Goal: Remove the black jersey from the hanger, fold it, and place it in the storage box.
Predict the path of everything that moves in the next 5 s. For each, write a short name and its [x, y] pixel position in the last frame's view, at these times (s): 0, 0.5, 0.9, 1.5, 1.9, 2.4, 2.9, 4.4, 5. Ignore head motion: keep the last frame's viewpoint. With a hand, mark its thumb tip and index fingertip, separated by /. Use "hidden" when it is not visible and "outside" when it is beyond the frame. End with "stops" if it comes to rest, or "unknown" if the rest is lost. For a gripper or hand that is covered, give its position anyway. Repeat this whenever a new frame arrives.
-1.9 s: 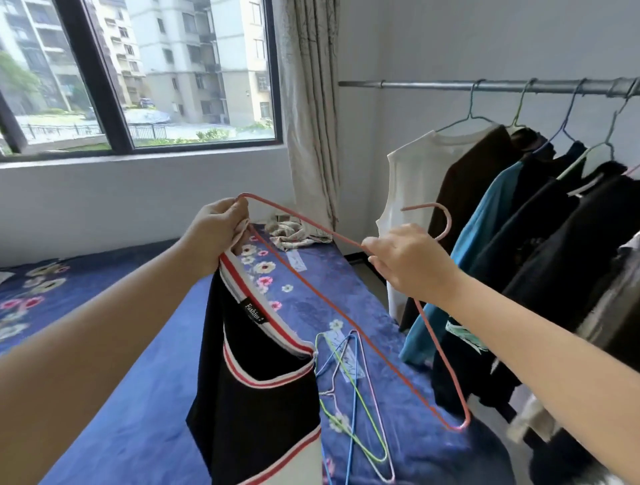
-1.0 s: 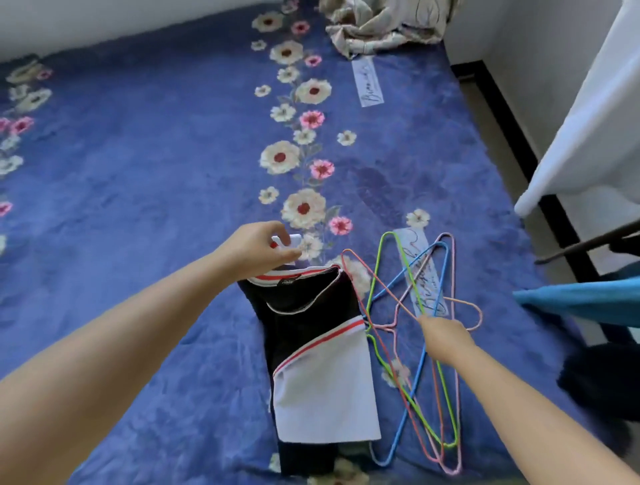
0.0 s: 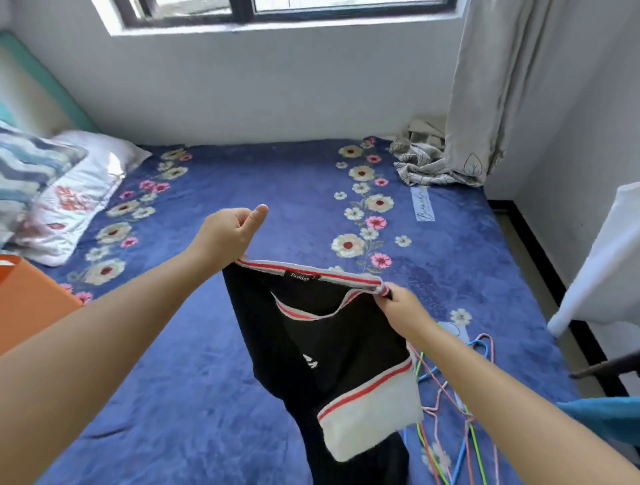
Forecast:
black jersey with white sleeves: [325, 365] [130, 364] [25, 447] outside [141, 376] [206, 338] [234, 319] [233, 341] [224, 336]
left hand: [261, 201]/[233, 229] [28, 270]/[19, 235] outside outside [76, 300]/[79, 294] [175, 262]/[171, 263] [196, 243]/[191, 241] [115, 301]/[116, 287] [205, 304]/[208, 303]
right hand: [372, 286]/[370, 297] [282, 171]/[292, 173] [99, 307]/[178, 302] [169, 340]/[195, 326] [261, 291]/[266, 289] [277, 256]/[288, 262] [294, 238]/[302, 235] [206, 302]/[214, 291] [297, 280]/[320, 282]

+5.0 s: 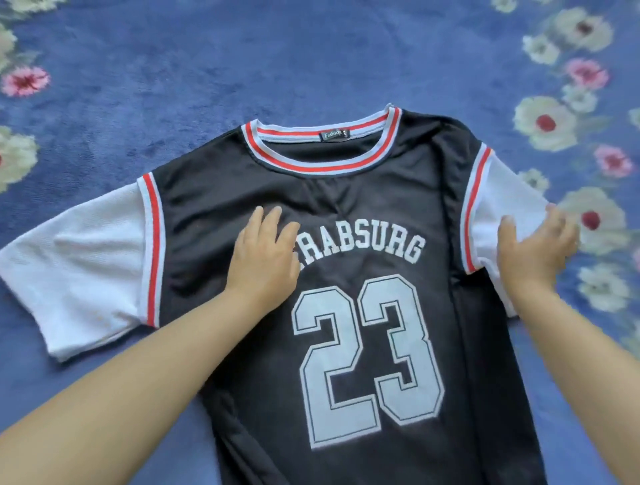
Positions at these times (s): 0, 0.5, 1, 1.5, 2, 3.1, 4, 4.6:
black jersey with white sleeves: [360, 335] [366, 324] [368, 331] [377, 360] [386, 408] [387, 427] [379, 341] [406, 335]
left hand: [292, 259]/[285, 248] [353, 255]/[332, 232] [351, 252]/[334, 220] [385, 420]/[358, 372] outside outside [405, 264]/[390, 214] [367, 205]/[377, 215]
right hand: [510, 211]/[544, 212] [624, 166]/[636, 162] [539, 204]/[569, 179] [485, 431]/[487, 408] outside [520, 442]/[507, 435] [581, 213]/[586, 204] [487, 272]/[474, 238]

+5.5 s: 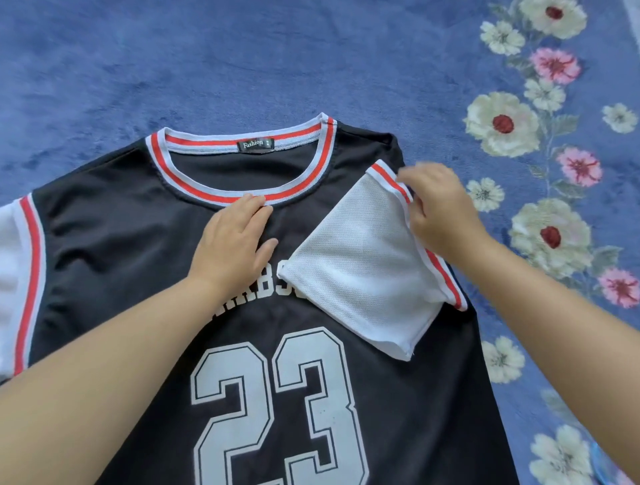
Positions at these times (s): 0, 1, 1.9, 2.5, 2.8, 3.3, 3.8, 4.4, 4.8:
black jersey with white sleeves: [275, 375] [270, 356] [291, 383] [132, 426] [194, 414] [239, 395] [252, 381] [271, 376] [279, 392]
left hand: [272, 239]/[259, 220] [271, 239]/[264, 208] outside outside [63, 341]/[88, 297] [66, 363]/[74, 353] [82, 355]/[122, 340] [113, 372]/[142, 340] [116, 371]/[143, 345]
right hand: [412, 190]/[392, 183] [354, 216]/[378, 179] [278, 266]/[302, 228] [153, 273]/[161, 243] [225, 221]/[226, 218] [217, 228]/[201, 235] [88, 187]/[100, 187] [90, 190]/[105, 177] [159, 285]/[170, 250]

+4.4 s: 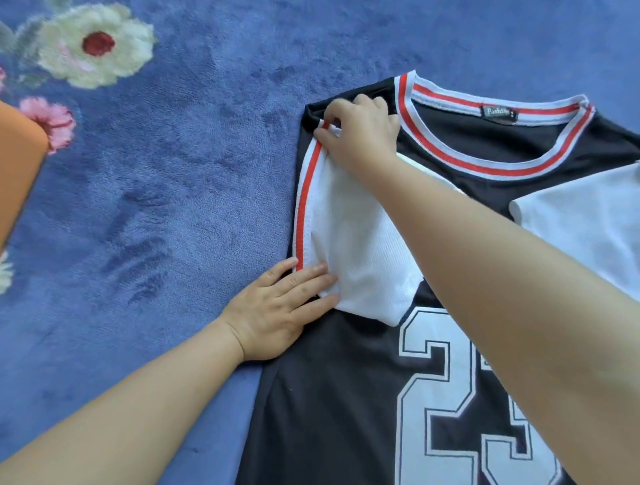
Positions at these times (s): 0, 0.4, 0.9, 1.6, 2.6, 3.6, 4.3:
black jersey with white sleeves: [465, 355] [470, 373] [450, 401] [450, 401] outside [464, 358] [453, 332]
left hand: [301, 305]/[335, 283] [304, 304]/[332, 287] [390, 397]/[391, 347] outside outside [317, 166]/[315, 159] [341, 139]/[336, 119]
right hand: [318, 117]/[326, 107] [371, 233]/[369, 200] [491, 359]/[480, 314] outside outside outside outside

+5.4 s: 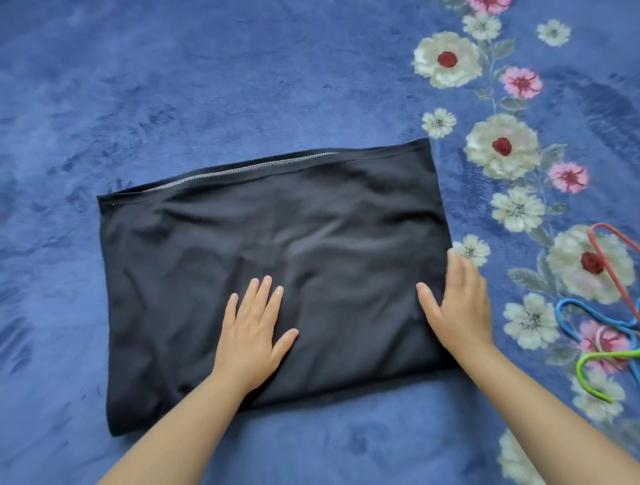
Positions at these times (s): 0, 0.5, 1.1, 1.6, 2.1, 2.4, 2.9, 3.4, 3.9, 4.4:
black jersey with white sleeves: [280, 285] [291, 273] [288, 284] [288, 282] [280, 283] [289, 291] [324, 281] [342, 286] [227, 298] [208, 296]
left hand: [291, 314]/[271, 297] [250, 375]/[239, 344] [108, 403]/[123, 409] [100, 431]/[104, 392] [248, 346]/[260, 326] [381, 236]/[391, 224] [417, 183]/[434, 180] [358, 162]/[373, 159] [146, 217]/[174, 201] [87, 225]/[128, 206]
right hand: [423, 281]/[449, 253] [495, 314]/[495, 312] [316, 380]/[328, 347] [338, 372]/[343, 329] [437, 320]/[448, 310] [448, 330]/[436, 316] [448, 318]/[468, 317] [468, 351]/[446, 345] [228, 423]/[258, 408] [130, 413]/[138, 420]

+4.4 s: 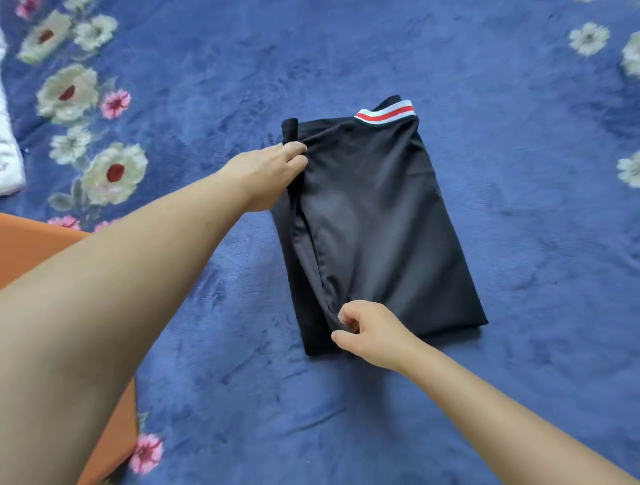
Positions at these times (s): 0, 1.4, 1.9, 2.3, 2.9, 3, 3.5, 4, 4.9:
black jersey with white sleeves: [375, 230] [365, 233] [350, 208] [352, 208] [353, 217] [352, 228] [188, 257] outside [30, 423]
left hand: [270, 170]/[296, 152] [293, 284]/[318, 258] [293, 204]/[294, 213] [278, 191]/[271, 209] [307, 213]/[298, 206] [306, 228]/[294, 213] [34, 284]/[18, 249] outside outside
right hand: [333, 329]/[350, 331] [470, 241]/[412, 238] [410, 176]/[416, 188] [422, 155]/[426, 170] [403, 210]/[397, 202] [403, 222]/[395, 211] [222, 218]/[202, 227] outside [26, 438]/[21, 389]

